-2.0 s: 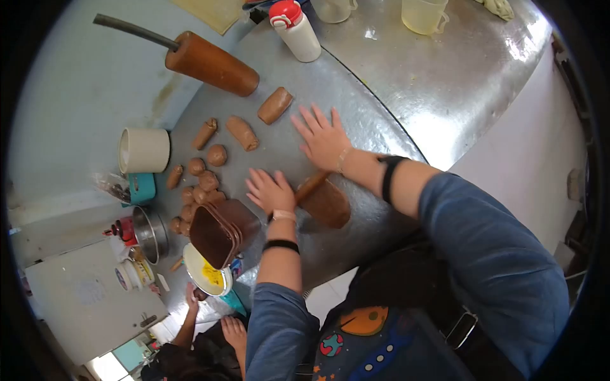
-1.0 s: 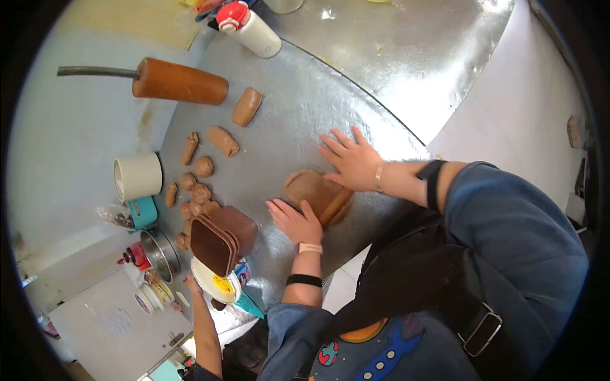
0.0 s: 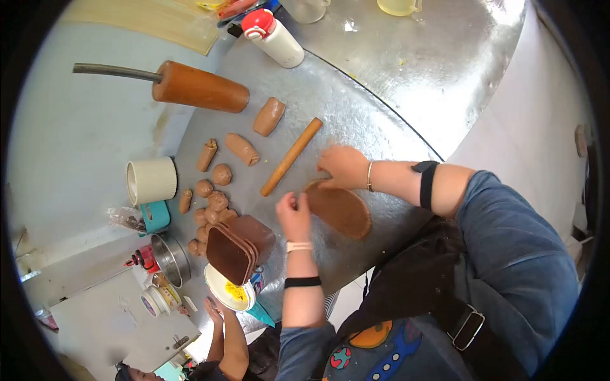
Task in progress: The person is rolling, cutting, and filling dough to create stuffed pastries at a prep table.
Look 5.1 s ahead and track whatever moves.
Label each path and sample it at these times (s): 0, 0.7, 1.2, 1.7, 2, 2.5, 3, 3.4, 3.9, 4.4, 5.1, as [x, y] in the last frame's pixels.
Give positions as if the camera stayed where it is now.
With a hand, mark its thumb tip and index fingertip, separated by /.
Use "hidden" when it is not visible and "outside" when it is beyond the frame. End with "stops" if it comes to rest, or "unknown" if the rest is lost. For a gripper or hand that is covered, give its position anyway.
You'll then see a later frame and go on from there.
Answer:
brown dough piece: [338, 209] [295, 203] [330, 191] stops
teal piping bag: [260, 314] [260, 314] [260, 314] [260, 314] [260, 314] [260, 314] [260, 314] [249, 304] [196, 340] [373, 214] [376, 189]
left hand: [299, 195]/[294, 195] [289, 224]/[286, 212] [362, 243]/[356, 228] [373, 229]/[358, 215] [351, 235]/[333, 223] [322, 268]/[316, 262] [253, 305]/[232, 320] [250, 305]/[247, 308] [230, 356]/[199, 336] [389, 252]/[393, 238] [297, 274]/[291, 274]
right hand: [324, 179]/[328, 172] [311, 195]/[307, 194] [385, 218]/[373, 209] [373, 224]/[363, 216] [376, 227]/[357, 211] [396, 196]/[379, 176] [395, 192]/[378, 175] [393, 192]/[379, 175] [301, 287]/[269, 214] [362, 249]/[349, 213] [362, 206]/[360, 190]

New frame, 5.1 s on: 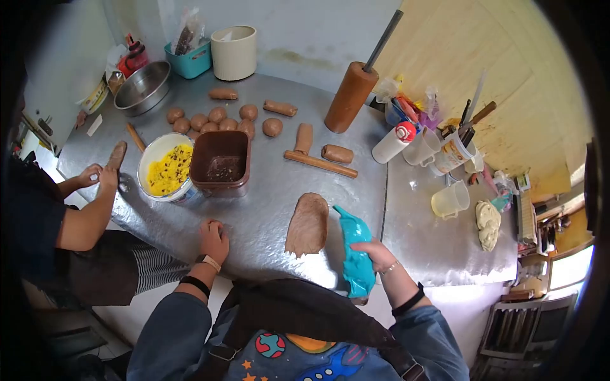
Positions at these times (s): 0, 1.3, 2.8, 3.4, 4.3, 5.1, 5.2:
teal piping bag: [356, 250] [335, 234] [328, 243] [343, 251] [156, 221] [135, 208] [134, 207]
left hand: [222, 234]/[220, 228] [223, 235]/[221, 231] [223, 235]/[221, 231] [238, 239]/[236, 233] [157, 222]/[182, 217] [146, 232]/[142, 230] [150, 236]/[145, 234]
right hand: [353, 246]/[346, 241] [328, 215]/[336, 213] [316, 236]/[330, 232] [337, 241]/[349, 239] [330, 259]/[333, 243] [319, 262]/[322, 253] [317, 262]/[319, 254]

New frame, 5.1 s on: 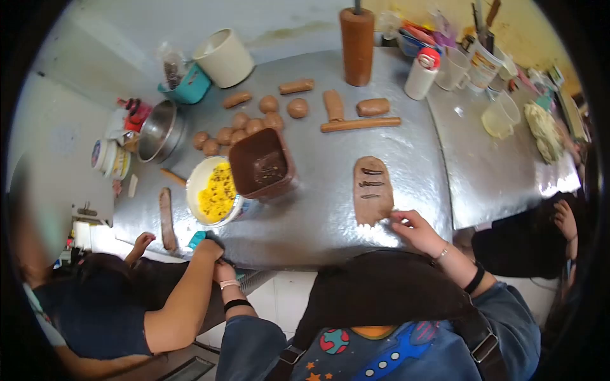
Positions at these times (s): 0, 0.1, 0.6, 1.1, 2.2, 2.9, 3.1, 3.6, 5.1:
teal piping bag: [199, 240] [199, 239] [180, 226] stops
left hand: [218, 257]/[214, 256] [223, 258]/[218, 258] [271, 223]/[264, 209] [248, 143]/[248, 152] [225, 190]/[225, 192] [198, 180]/[201, 179] [182, 159]/[185, 155] [366, 175]/[365, 165] [269, 157]/[265, 150]
right hand: [392, 227]/[392, 216] [390, 227]/[390, 218] [421, 213]/[418, 218] stops

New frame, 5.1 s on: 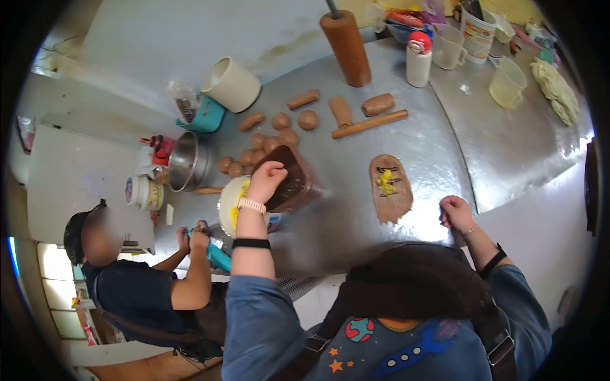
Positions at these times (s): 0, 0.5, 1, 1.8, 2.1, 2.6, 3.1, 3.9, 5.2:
left hand: [284, 173]/[281, 167] [304, 196]/[298, 198] [297, 156]/[298, 167] [382, 178]/[381, 171] [359, 170]/[359, 161] [326, 166]/[323, 154] [379, 166]/[377, 163] [375, 193]/[380, 184] [392, 227]/[390, 206]
right hand: [442, 202]/[441, 205] [443, 204]/[440, 205] [443, 202]/[441, 205] [443, 204]/[441, 206] [443, 204]/[440, 206] [425, 164]/[425, 166] [388, 164]/[387, 160] [403, 186]/[396, 176] [406, 222]/[399, 203]

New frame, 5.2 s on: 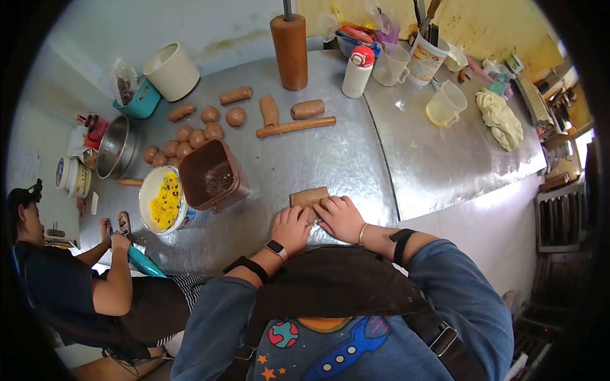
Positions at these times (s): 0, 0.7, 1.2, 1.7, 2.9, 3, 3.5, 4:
brown dough piece: [309, 199] [311, 222] [310, 236] [351, 114] stops
left hand: [309, 228]/[308, 208] [301, 230]/[304, 221] [267, 214]/[264, 202] stops
right hand: [323, 224]/[317, 205] [329, 223]/[325, 218] [321, 240]/[300, 228] [357, 112]/[368, 107] [298, 192]/[297, 170] [298, 192]/[296, 170] unknown

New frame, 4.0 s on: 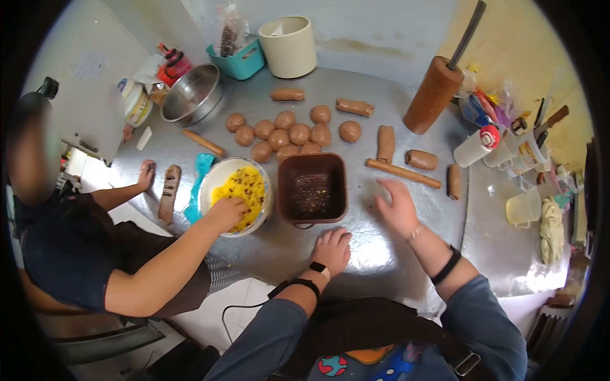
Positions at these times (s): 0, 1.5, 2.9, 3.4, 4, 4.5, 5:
thin wooden rolling pin: [404, 173] [406, 181] [410, 251] [408, 253] [406, 289] [455, 253] [462, 240]
brown dough piece: [350, 131] [396, 277] [386, 241] [386, 241] [386, 241] [387, 251] [398, 263]
left hand: [347, 248]/[351, 236] [417, 272]/[404, 267] [394, 241]/[393, 220] [394, 236]/[388, 226] [390, 268]/[389, 241] [396, 229]/[394, 218] [411, 249]/[413, 242]
right hand: [378, 198]/[379, 182] [432, 201]/[432, 189] [415, 255]/[428, 236] [419, 262]/[421, 247] [407, 284]/[428, 263] [441, 269]/[447, 261] [419, 254]/[419, 247]

